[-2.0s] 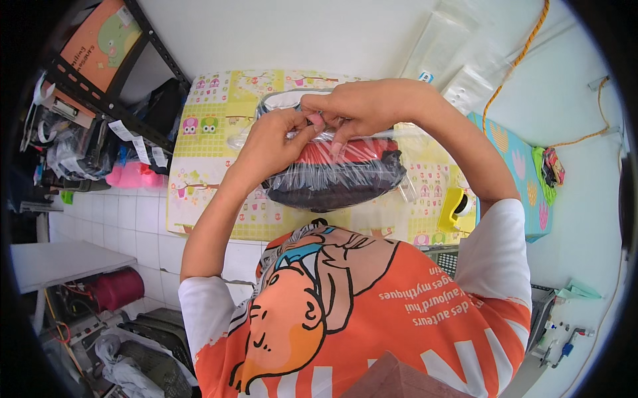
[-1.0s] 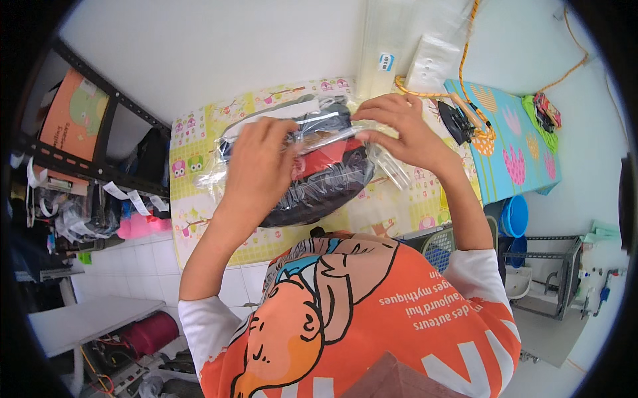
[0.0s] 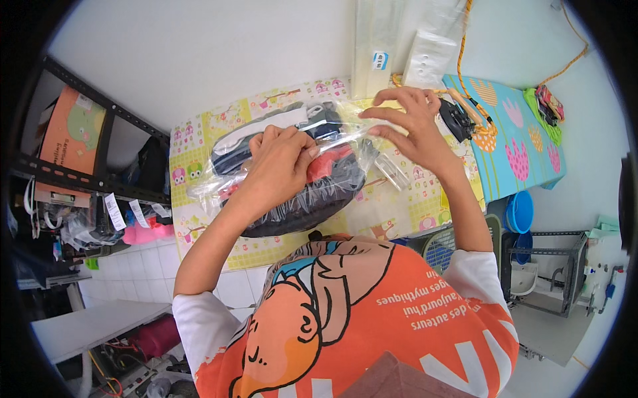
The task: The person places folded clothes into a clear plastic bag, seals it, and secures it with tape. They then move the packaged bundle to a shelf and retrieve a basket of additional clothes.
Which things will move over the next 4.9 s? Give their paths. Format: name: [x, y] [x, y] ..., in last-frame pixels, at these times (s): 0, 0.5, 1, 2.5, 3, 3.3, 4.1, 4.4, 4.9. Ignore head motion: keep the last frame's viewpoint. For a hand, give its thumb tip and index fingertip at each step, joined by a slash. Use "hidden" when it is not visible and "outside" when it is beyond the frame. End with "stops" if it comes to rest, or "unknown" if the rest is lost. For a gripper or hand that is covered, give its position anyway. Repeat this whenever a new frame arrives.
clear plastic bag of folded clothes: [289, 167] [288, 166] [289, 166] [273, 167] [277, 171] [277, 171] [277, 171] [277, 171] [281, 166]
yellow tape dispenser: [457, 181] [457, 181] [457, 181] [457, 181] [457, 181] [464, 177] [462, 181] [480, 203] [480, 203]
left hand: [313, 152]/[309, 152] [311, 148]/[307, 147] [316, 152]/[315, 149] [364, 179]/[339, 128] [432, 218]/[435, 199] [445, 212]/[449, 195] [441, 207]/[442, 196] [429, 202]/[438, 183] [344, 206]/[281, 180]
right hand: [371, 129]/[372, 115] [360, 131]/[353, 127] [364, 130]/[370, 130] [445, 125]/[445, 124] [451, 189]/[451, 194] [452, 190]/[447, 195] [447, 211]/[442, 213] [438, 215]/[435, 214] [344, 137]/[330, 109]

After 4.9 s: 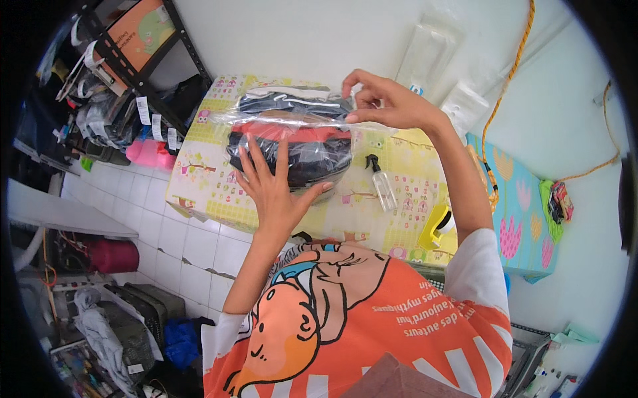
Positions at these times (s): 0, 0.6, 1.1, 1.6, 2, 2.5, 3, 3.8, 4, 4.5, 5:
left hand: [327, 185]/[286, 135] [323, 188]/[278, 147] [315, 187]/[244, 155] [279, 177]/[292, 127] [301, 202]/[307, 160] [312, 182]/[319, 168] [305, 159]/[307, 156] [300, 141]/[302, 143] [301, 142]/[299, 142] [302, 153]/[297, 137] [297, 145]/[300, 154]
right hand: [348, 120]/[347, 97] [336, 134]/[333, 96] [336, 95]/[330, 93] [328, 180]/[322, 128] [336, 191]/[311, 160] [331, 181]/[322, 175] [314, 151]/[313, 137] [315, 138]/[308, 126] [318, 146]/[306, 131] [316, 142]/[313, 134] [323, 143]/[324, 126]

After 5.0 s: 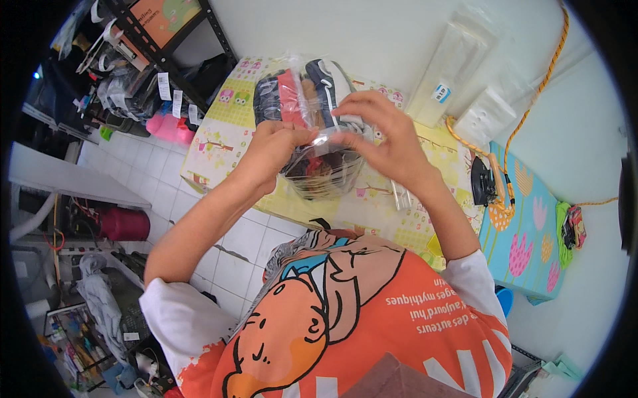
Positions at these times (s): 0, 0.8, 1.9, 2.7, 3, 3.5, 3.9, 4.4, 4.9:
left hand: [311, 133]/[314, 142] [300, 130]/[291, 122] [302, 157]/[297, 140] [309, 144]/[306, 152] [309, 143]/[309, 153] [300, 145]/[286, 151] [309, 160]/[303, 155] [282, 140]/[278, 144] [339, 161]/[318, 130]
right hand: [338, 133]/[340, 115] [324, 149]/[328, 140] [323, 155]/[326, 147] [350, 131]/[350, 127] [331, 160]/[328, 140] [328, 161]/[323, 154] [325, 154]/[324, 152] [333, 146]/[345, 147] [344, 143]/[358, 142]

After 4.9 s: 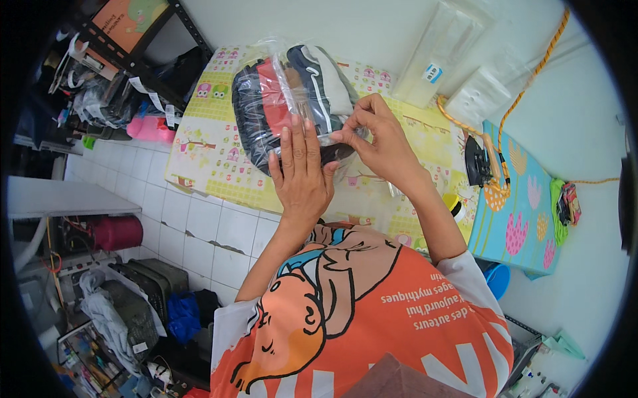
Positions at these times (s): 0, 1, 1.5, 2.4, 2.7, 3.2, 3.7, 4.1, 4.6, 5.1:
yellow tape dispenser: [452, 205] [452, 205] [454, 212] [459, 195] stops
left hand: [329, 158]/[305, 125] [306, 130]/[267, 104] stops
right hand: [334, 139]/[350, 135] [467, 210]/[469, 218] [444, 229]/[443, 232] [456, 199]/[448, 200] [455, 203]/[448, 202] [454, 212]/[450, 210] [437, 221]/[436, 219] [421, 196]/[417, 191] [335, 142]/[315, 109] [333, 139]/[305, 91]

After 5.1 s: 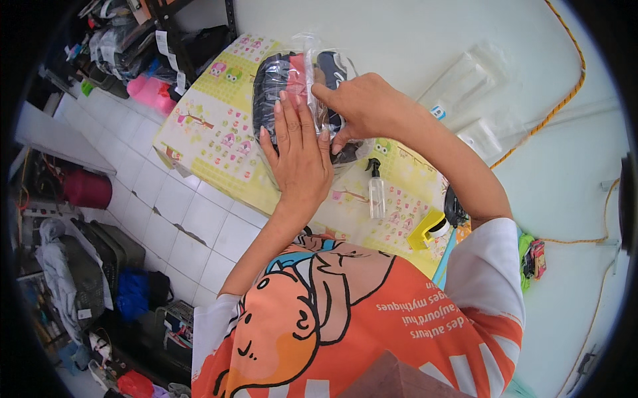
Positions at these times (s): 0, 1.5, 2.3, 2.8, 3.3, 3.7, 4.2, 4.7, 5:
clear plastic bag of folded clothes: [304, 107] [299, 120] [299, 120] [310, 113] [309, 111] [313, 110] [311, 116] [335, 134] [350, 153]
left hand: [324, 133]/[298, 101] [406, 244]/[412, 238] [393, 236]/[410, 227] [291, 130]/[259, 101] [289, 129]/[261, 102] [300, 121]/[265, 88] [273, 59]/[269, 59] [289, 151]/[274, 128] [261, 160]/[266, 153]
right hand: [340, 147]/[329, 96] [426, 237]/[419, 238] [401, 257]/[401, 256] [335, 162]/[355, 148] [300, 133]/[328, 134] [301, 141]/[325, 146] [333, 176]/[368, 168] [395, 132]/[401, 114] [412, 126]/[411, 114]

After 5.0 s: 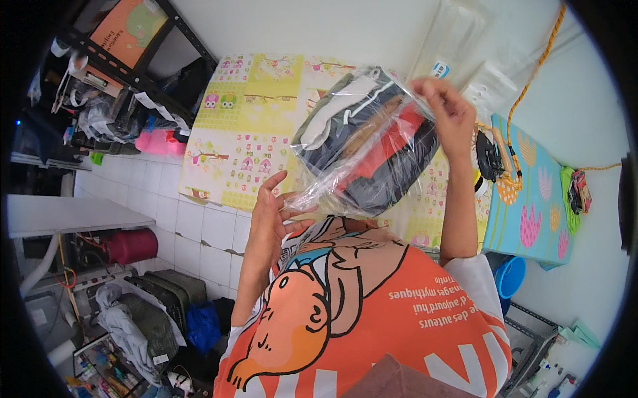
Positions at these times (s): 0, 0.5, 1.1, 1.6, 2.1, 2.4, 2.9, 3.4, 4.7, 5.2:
left hand: [276, 188]/[282, 173] [299, 204]/[281, 174] [308, 199]/[297, 176] [297, 202]/[292, 194] [294, 204]/[292, 210] [300, 199]/[293, 199] [302, 200]/[301, 210] [304, 196]/[284, 182] [343, 205]/[368, 191] [344, 227]/[375, 194]
right hand: [416, 99]/[411, 87] [342, 185]/[335, 169] [335, 185]/[329, 176] [327, 188]/[332, 181] [330, 199]/[330, 186] [325, 198]/[329, 188] [323, 181]/[334, 175] [330, 206]/[322, 178] [373, 219]/[363, 213] [370, 262]/[382, 207]

